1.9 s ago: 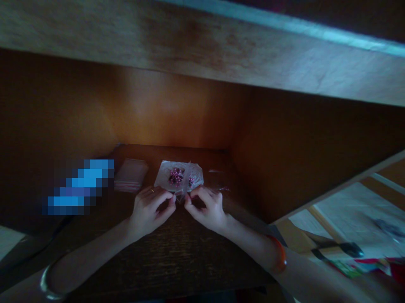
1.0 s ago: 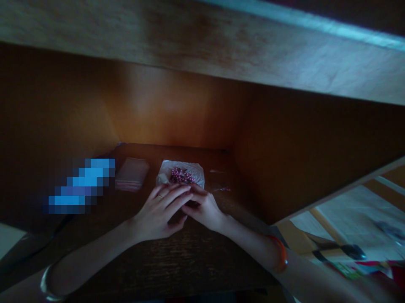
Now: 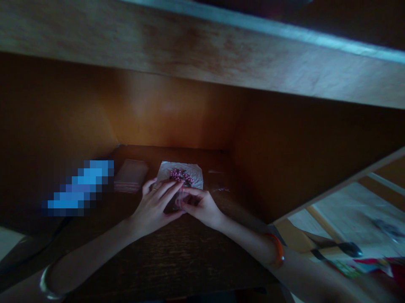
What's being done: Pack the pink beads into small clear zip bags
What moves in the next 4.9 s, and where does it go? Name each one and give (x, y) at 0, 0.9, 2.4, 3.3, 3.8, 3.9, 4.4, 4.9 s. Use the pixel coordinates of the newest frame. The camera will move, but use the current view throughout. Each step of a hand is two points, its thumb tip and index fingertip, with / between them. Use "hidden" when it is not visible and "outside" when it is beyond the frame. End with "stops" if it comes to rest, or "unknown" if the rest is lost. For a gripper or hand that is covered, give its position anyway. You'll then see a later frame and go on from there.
left hand: (182, 206)/(185, 183) (180, 199)/(178, 182) (180, 198)/(178, 181) (180, 198)/(179, 182) (181, 201)/(180, 184) (181, 200)/(180, 183) (182, 201)/(178, 182) (184, 205)/(177, 184)
right hand: (178, 205)/(174, 193) (197, 187)/(194, 175) (195, 185)/(192, 183) (193, 189)/(192, 189) (188, 187)/(184, 183) (192, 184)/(190, 177) (195, 185)/(193, 184) (194, 185)/(193, 185)

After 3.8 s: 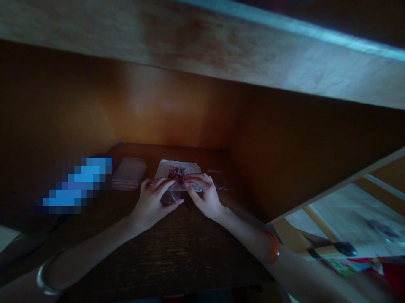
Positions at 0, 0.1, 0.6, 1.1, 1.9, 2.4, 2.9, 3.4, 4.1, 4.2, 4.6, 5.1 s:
small clear zip bag: (172, 194) (172, 194) (172, 193) (171, 195) (171, 194) (170, 194) (171, 195) (169, 193) (166, 189) (165, 188) (156, 185) (160, 189)
left hand: (179, 199)/(179, 182) (179, 198)/(178, 181) (180, 200)/(177, 181) (182, 204)/(176, 182) (178, 201)/(175, 186) (181, 204)/(176, 181) (181, 205)/(179, 182) (181, 206)/(177, 179) (178, 200)/(174, 175) (177, 197)/(171, 174) (162, 176)/(161, 169) (170, 184)/(171, 176)
right hand: (187, 186)/(183, 182) (190, 183)/(188, 175) (194, 184)/(192, 183) (193, 183)/(191, 183) (179, 196)/(175, 191) (191, 174)/(184, 172) (192, 174)/(189, 174) (192, 180)/(186, 176) (186, 180)/(182, 172) (184, 182)/(180, 173) (182, 186)/(179, 179) (181, 188)/(179, 182)

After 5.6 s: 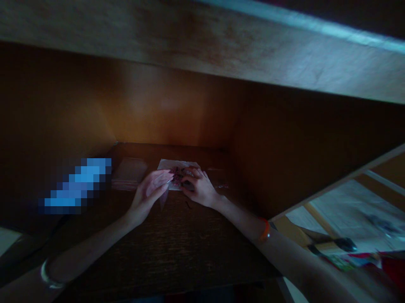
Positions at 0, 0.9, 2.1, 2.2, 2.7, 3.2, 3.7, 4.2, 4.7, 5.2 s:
left hand: (168, 184)/(168, 173) (170, 186)/(169, 173) (173, 188)/(173, 174) (174, 188)/(173, 174) (175, 192)/(174, 177) (174, 189)/(174, 176) (171, 187)/(172, 175) (172, 188)/(172, 175) (176, 193)/(175, 177) (173, 188)/(172, 174)
right hand: (183, 188)/(182, 183) (179, 191)/(173, 187) (177, 190)/(173, 189) (177, 191)/(173, 190) (178, 186)/(174, 182) (184, 178)/(179, 171) (179, 189)/(179, 183) (183, 187)/(181, 182) (186, 178)/(181, 172) (171, 201)/(169, 187)

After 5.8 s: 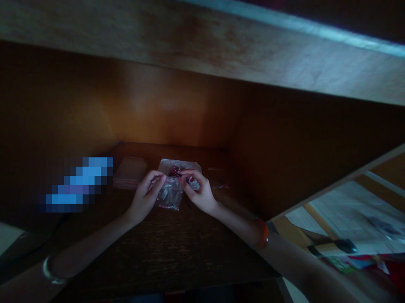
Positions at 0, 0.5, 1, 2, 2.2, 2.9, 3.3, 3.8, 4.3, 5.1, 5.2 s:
small clear zip bag: (170, 193) (173, 189) (173, 190) (175, 199) (175, 199) (177, 197) (177, 195) (175, 192) (176, 189) (220, 182) (220, 182)
left hand: (166, 177)/(166, 180) (165, 176)/(164, 180) (165, 178)/(164, 181) (172, 186)/(175, 187) (173, 186)/(174, 188) (171, 183)/(173, 184) (169, 183)/(171, 184) (169, 182)/(172, 183) (172, 179)/(173, 186) (207, 178)/(210, 173) (205, 175)/(210, 170)
right hand: (183, 182)/(181, 174) (185, 176)/(183, 179) (184, 176)/(183, 179) (179, 186)/(175, 186) (178, 186)/(175, 186) (178, 184)/(176, 183) (178, 184)/(176, 184) (180, 184)/(175, 181) (183, 183)/(179, 181) (226, 177)/(226, 166) (226, 177)/(225, 167)

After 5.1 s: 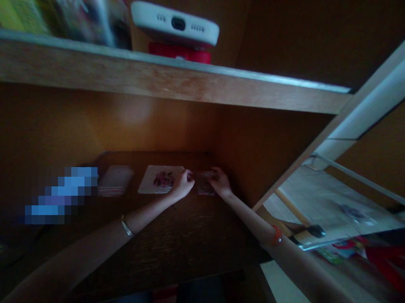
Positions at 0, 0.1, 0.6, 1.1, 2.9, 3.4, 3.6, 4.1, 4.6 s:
small clear zip bag: hidden hidden hidden hidden (125, 178) (122, 171) (138, 182) (149, 172) (150, 170)
left hand: (191, 180)/(195, 176) (190, 178)/(195, 173) (191, 179)/(199, 169) (196, 174)/(200, 171) (137, 181)/(129, 175) (119, 164)/(125, 176) (139, 176)/(142, 188) (154, 188)/(156, 195) (147, 184)/(147, 175)
right hand: (210, 178)/(209, 168) (210, 178)/(209, 168) (207, 180)/(206, 168) (209, 173)/(207, 165) (162, 189)/(155, 185) (154, 192)/(152, 189) (150, 196)/(148, 194) (159, 184)/(158, 189) (163, 180)/(156, 188)

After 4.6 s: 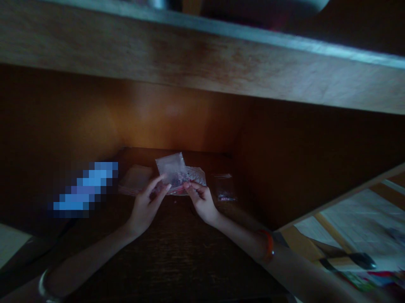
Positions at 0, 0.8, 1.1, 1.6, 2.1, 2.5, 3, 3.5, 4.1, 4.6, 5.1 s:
small clear zip bag: (171, 172) (178, 189) (177, 188) (175, 190) (180, 191) (175, 199) (172, 195) (165, 190) (168, 194) (164, 189) (163, 189)
left hand: (168, 187)/(167, 176) (173, 197)/(178, 195) (172, 197)/(174, 200) (169, 193)/(168, 195) (177, 204)/(178, 205) (174, 206)/(185, 184) (178, 202)/(176, 184) (173, 192)/(168, 182) (177, 200)/(172, 186) (174, 192)/(167, 181) (173, 191)/(167, 181)
right hand: (186, 185)/(178, 192) (179, 195)/(179, 199) (179, 195)/(177, 199) (181, 195)/(182, 198) (178, 198)/(176, 197) (172, 205)/(171, 195) (185, 189)/(179, 188) (177, 205)/(171, 202) (181, 191)/(179, 189) (181, 196)/(181, 181) (183, 194)/(180, 194)

